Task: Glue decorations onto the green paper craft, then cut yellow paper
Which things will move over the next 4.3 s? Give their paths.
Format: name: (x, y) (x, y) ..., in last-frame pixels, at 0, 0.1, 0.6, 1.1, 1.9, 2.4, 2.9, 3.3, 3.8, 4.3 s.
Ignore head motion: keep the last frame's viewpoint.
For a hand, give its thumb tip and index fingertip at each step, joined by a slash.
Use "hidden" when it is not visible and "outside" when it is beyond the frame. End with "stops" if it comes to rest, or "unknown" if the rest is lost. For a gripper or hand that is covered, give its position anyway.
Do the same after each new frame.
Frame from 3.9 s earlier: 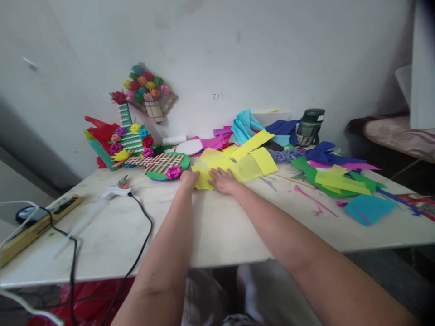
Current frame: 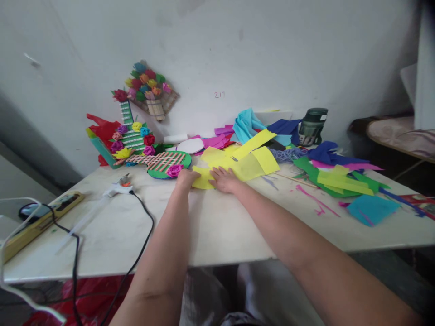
left hand: (199, 176)/(196, 176) (199, 179)/(197, 177) (206, 180)/(203, 177) (207, 180)/(202, 177) (208, 179)/(200, 180) (207, 179)/(200, 180) (206, 178)/(203, 178) stops
right hand: (209, 180)/(210, 171) (209, 180)/(209, 171) (210, 180)/(209, 174) (210, 180)/(211, 170) (217, 172)/(217, 161) (209, 177)/(205, 169) (209, 181)/(207, 174) (209, 180)/(208, 174) (214, 175)/(209, 163) (216, 174)/(211, 168)

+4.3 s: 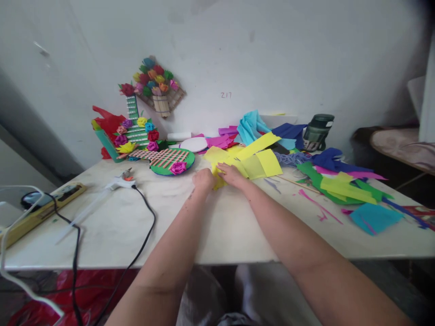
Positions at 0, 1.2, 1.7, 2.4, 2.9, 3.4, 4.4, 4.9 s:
large yellow crepe paper sheet: (242, 161) (237, 158) (238, 159) (236, 159) stops
right hand: (219, 173)/(214, 167) (211, 167)/(212, 168) (211, 166)/(211, 169) (204, 171)/(208, 172) (216, 167)/(219, 169) (214, 168)/(216, 170) (218, 168)/(222, 174) (218, 164)/(220, 168)

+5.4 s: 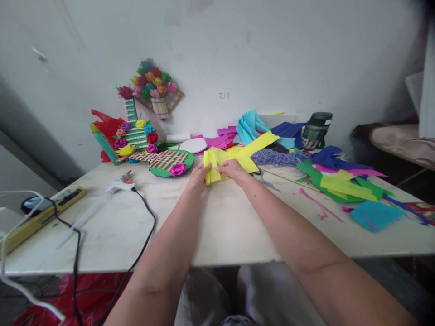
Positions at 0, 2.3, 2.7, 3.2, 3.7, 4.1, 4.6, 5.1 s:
black-handled scissors: (255, 173) hidden (247, 168) (245, 165) (234, 167) (235, 169) (230, 173) (225, 177)
left hand: (213, 164)/(213, 162) (203, 168)/(204, 165) (203, 168)/(204, 165) (203, 167)/(204, 164) (200, 166)/(200, 162) (199, 166)/(198, 161) (200, 165)/(200, 160) (201, 166)/(202, 163)

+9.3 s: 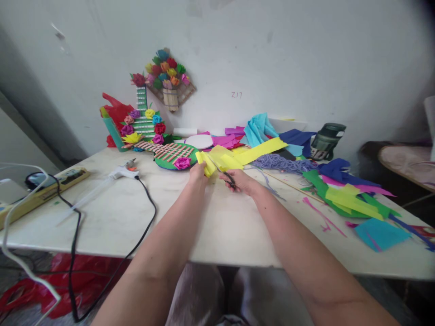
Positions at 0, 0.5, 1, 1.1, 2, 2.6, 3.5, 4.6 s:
right hand: (217, 175)/(224, 181) (216, 176)/(224, 181) (218, 173)/(223, 181) (217, 173)/(224, 180) (216, 173)/(223, 180) (217, 171)/(223, 179) (214, 173)/(224, 180) (216, 175)/(220, 169)

